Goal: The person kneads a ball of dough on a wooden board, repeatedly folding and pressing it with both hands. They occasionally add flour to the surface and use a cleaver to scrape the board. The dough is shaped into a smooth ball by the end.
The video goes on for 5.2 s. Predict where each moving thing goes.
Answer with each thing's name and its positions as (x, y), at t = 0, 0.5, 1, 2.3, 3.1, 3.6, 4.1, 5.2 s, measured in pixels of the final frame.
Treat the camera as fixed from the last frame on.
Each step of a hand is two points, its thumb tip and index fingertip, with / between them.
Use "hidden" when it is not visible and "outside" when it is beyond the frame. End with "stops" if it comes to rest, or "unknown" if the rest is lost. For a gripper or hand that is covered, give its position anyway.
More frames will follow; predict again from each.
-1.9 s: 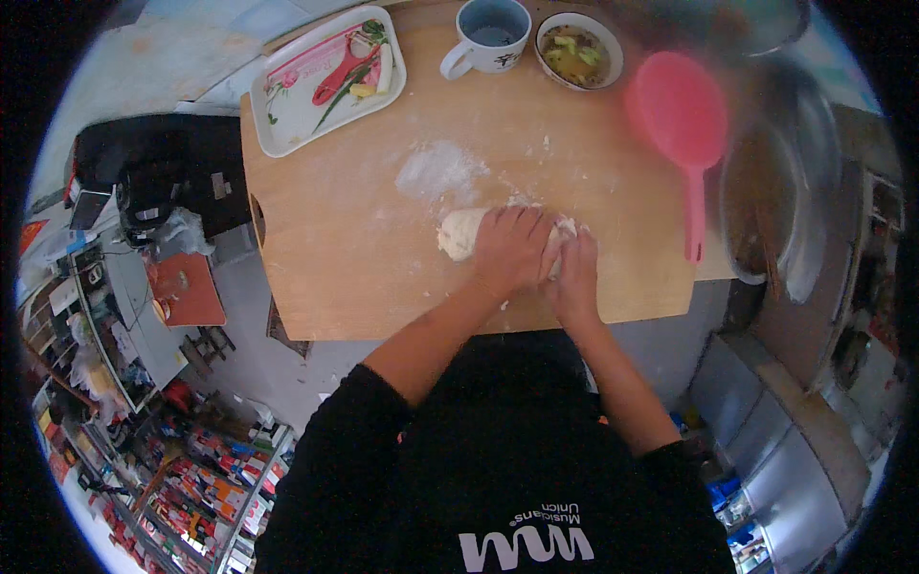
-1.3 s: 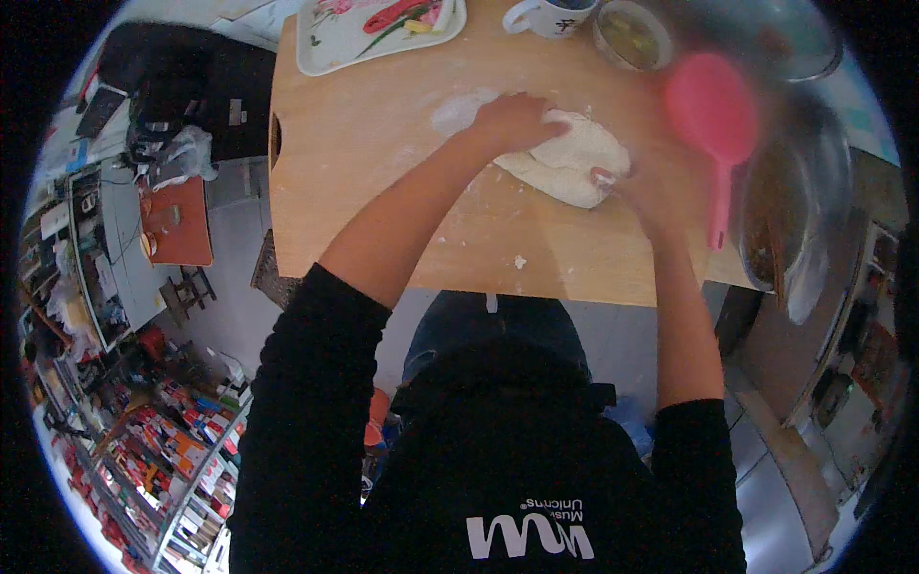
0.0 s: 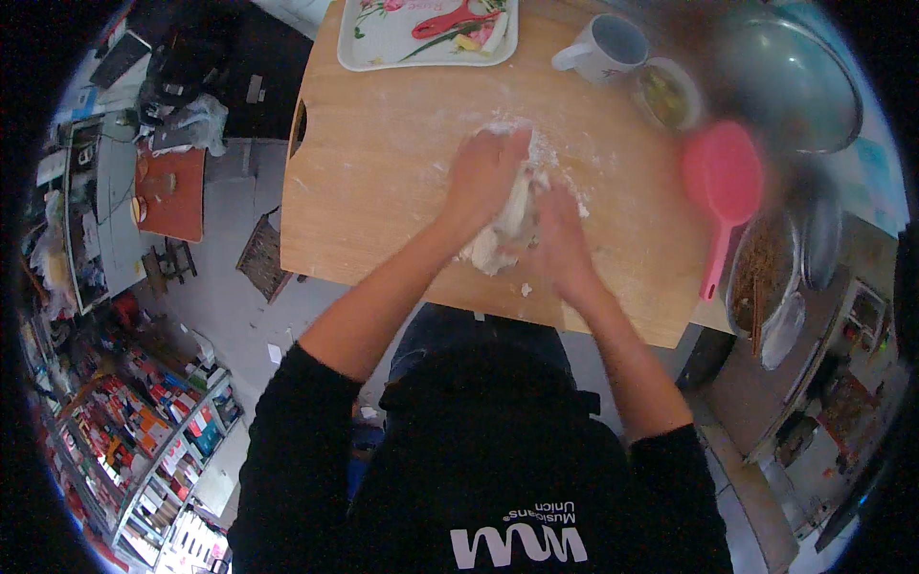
ball of white dough: (505, 215) (509, 208) (504, 231) (511, 178) (505, 251) (491, 207) (492, 201) (465, 210)
left hand: (524, 142)/(519, 158) (536, 124)/(527, 116) (537, 205)/(527, 192) (566, 121)/(544, 128) (528, 220)/(524, 208) (498, 112)/(509, 140) (520, 131)/(511, 127) (468, 135)/(449, 159)
right hand: (509, 241)/(529, 181) (536, 174)/(536, 148) (525, 240)/(539, 209) (536, 168)/(553, 140) (515, 252)/(524, 213) (499, 191)/(513, 149) (516, 165)/(514, 145) (471, 199)/(476, 159)

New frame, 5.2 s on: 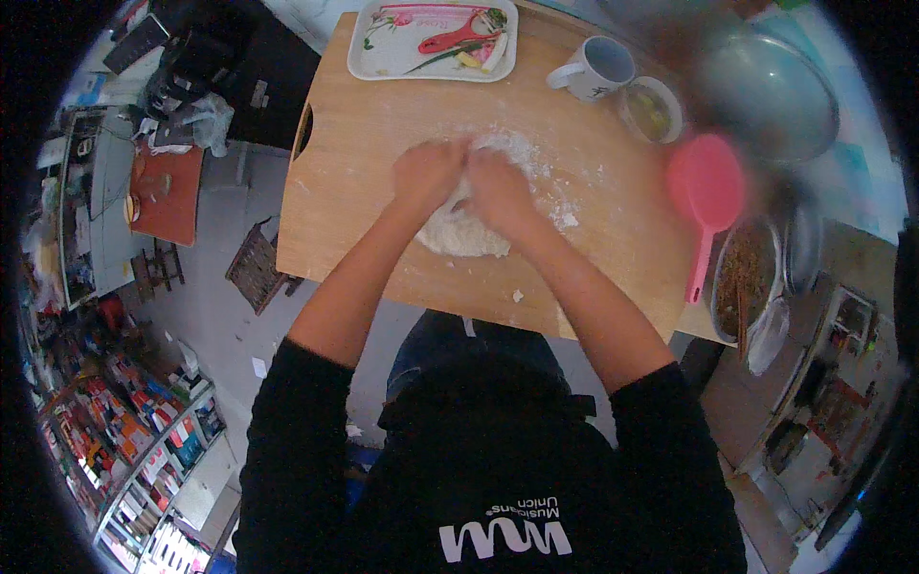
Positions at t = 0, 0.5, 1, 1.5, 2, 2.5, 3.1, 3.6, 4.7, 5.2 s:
ball of white dough: (462, 215) (431, 222) (431, 222) (431, 222) (431, 222) (431, 222) (451, 220) (446, 213) (428, 227) (428, 227)
left hand: (468, 144)/(447, 168) (488, 241)/(487, 228) (475, 214)/(477, 214) (447, 188)/(460, 202) (475, 201)/(486, 208) (477, 213)/(489, 203) (466, 206)/(445, 201) (480, 251)/(476, 213) (488, 237)/(503, 247) (485, 225)/(495, 247)
right hand: (467, 206)/(473, 169) (527, 196)/(454, 204) (513, 211)/(463, 192) (541, 225)/(479, 210) (478, 219)/(455, 203) (473, 249)/(482, 205) (497, 269)/(499, 229) (520, 257)/(529, 223) (472, 274)/(471, 202) (469, 263)/(473, 199)

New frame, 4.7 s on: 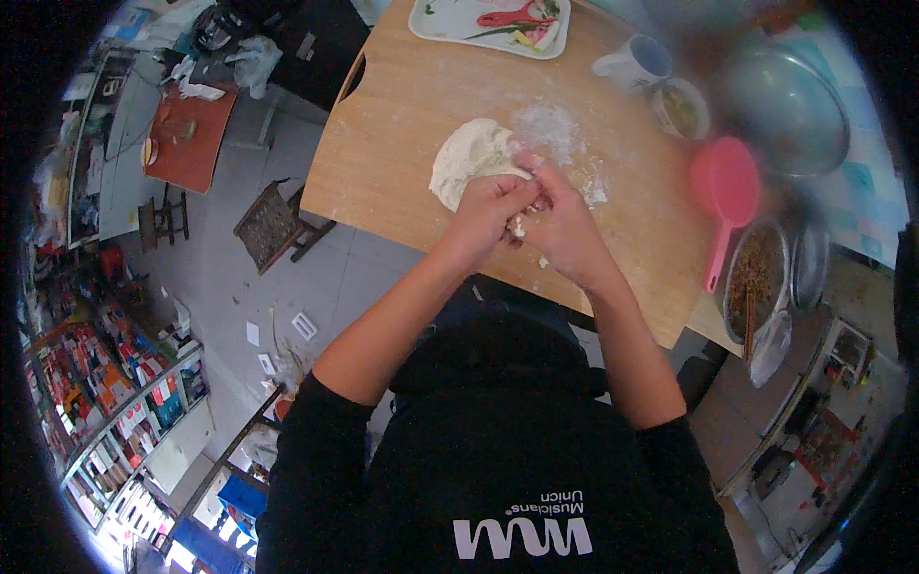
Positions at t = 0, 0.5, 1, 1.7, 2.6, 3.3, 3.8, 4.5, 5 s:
left hand: (534, 183)/(545, 198) (533, 170)/(539, 195) (547, 182)/(547, 180) (554, 179)/(551, 179) (535, 174)/(538, 188) (517, 198)/(509, 189) (508, 229)/(515, 171) (579, 176)/(571, 177) (577, 166)/(568, 164)
right hand: (514, 218)/(520, 150) (516, 202)/(525, 146) (615, 170)/(581, 134) (538, 236)/(578, 137) (644, 172)/(589, 136) (657, 194)/(605, 163) (660, 200)/(613, 160) (642, 206)/(569, 173) (680, 220)/(603, 153)

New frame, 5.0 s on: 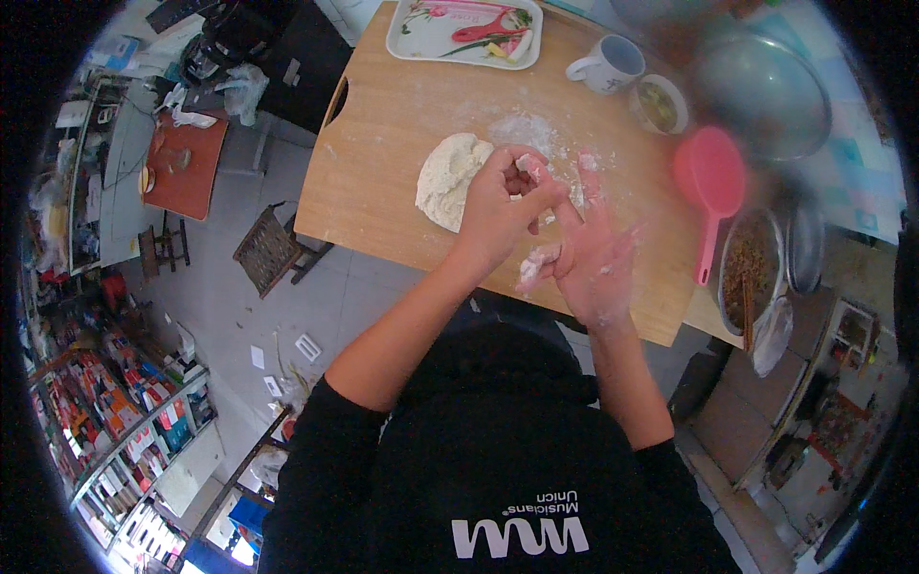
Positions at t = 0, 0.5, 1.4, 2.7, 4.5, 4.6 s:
left hand: (552, 172)/(544, 170) (546, 171)/(554, 173) (518, 154)/(527, 176) (547, 219)/(560, 219) (535, 179)/(536, 188) (533, 184)/(530, 185)
right hand: (653, 213)/(576, 156) (654, 209)/(571, 168) (639, 207)/(545, 177) (684, 200)/(574, 142) (575, 273)/(584, 173) (576, 266)/(586, 169)

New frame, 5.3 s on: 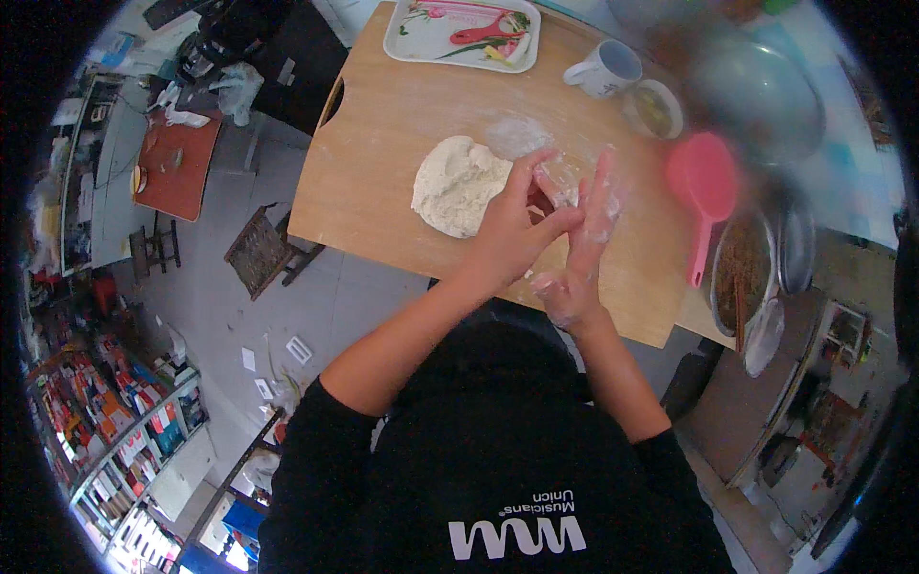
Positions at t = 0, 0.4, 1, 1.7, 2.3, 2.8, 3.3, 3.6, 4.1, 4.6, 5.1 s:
left hand: (564, 199)/(551, 172) (550, 180)/(546, 191) (536, 160)/(536, 191) (565, 155)/(573, 181) (561, 167)/(580, 180) (564, 195)/(569, 181) (557, 210)/(559, 212) (552, 195)/(548, 209) (533, 178)/(531, 195) (550, 165)/(549, 162) (553, 164)/(554, 156)
right hand: (541, 275)/(610, 166) (539, 277)/(603, 161) (625, 207)/(581, 154) (543, 251)/(554, 182) (596, 240)/(558, 184) (534, 264)/(552, 216) (561, 270)/(545, 233) (550, 269)/(545, 226) (534, 256)/(542, 227) (550, 225)/(541, 230) (554, 213)/(538, 217)

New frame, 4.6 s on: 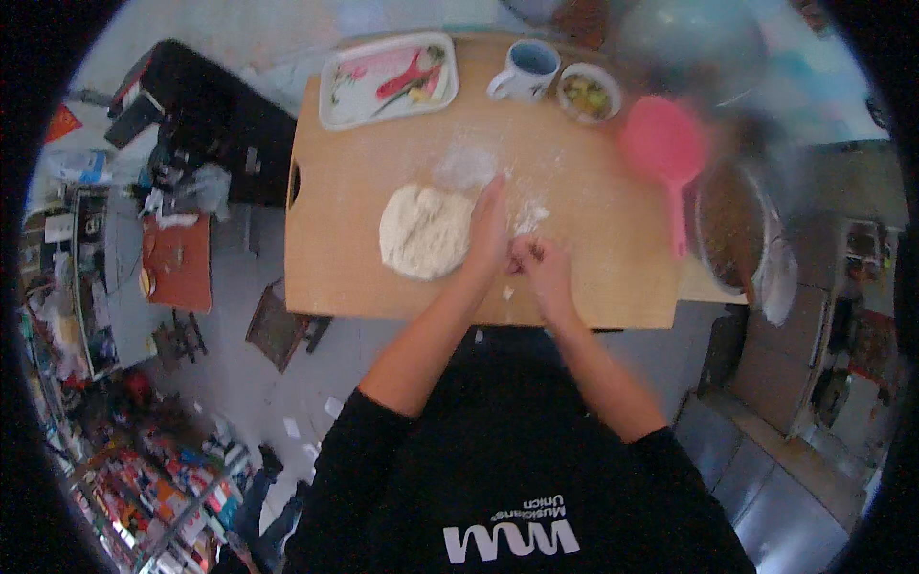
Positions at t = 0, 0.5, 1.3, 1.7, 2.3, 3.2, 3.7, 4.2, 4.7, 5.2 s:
ball of white dough: (427, 231) (427, 231) (427, 231) (427, 231) (437, 235) (395, 240) (356, 234) stops
cleaver with red handle: hidden outside outside outside outside outside (576, 224) (565, 209) (547, 210) (508, 180)
left hand: (498, 187)/(502, 182) (503, 184)/(505, 174) (516, 171)/(515, 168) (558, 199)/(545, 177) (433, 230)/(414, 199) (388, 227)/(374, 205) (334, 211)/(318, 193) (338, 208)/(329, 197) stops
right hand: (516, 243)/(510, 250) (517, 231)/(505, 238) (542, 214)/(526, 185) (546, 215)/(542, 200) outside outside (585, 286)/(582, 293) (573, 267)/(571, 283) (561, 270)/(560, 283) (530, 240)/(530, 255)

